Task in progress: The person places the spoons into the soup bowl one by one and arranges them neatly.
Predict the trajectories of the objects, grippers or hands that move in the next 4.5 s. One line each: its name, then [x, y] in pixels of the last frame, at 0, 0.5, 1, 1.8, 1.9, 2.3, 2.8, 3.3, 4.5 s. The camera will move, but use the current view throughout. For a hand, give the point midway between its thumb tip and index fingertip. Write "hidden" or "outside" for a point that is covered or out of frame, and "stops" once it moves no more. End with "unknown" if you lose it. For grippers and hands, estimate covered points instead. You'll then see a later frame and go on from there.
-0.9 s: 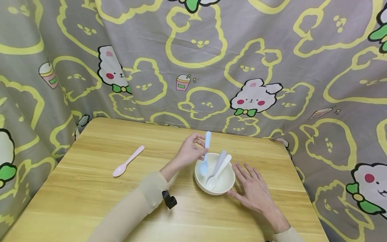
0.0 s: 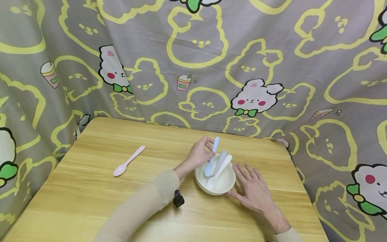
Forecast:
left hand: [215, 149] [216, 151] [217, 153] [217, 156] [217, 156] [215, 153] [201, 147] [179, 142] [137, 150]

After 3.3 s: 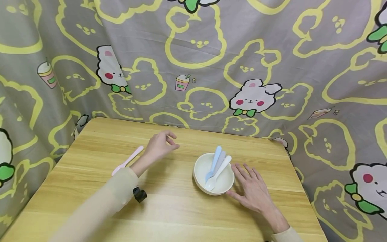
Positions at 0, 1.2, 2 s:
left hand: [178, 143] [136, 150] [141, 153]

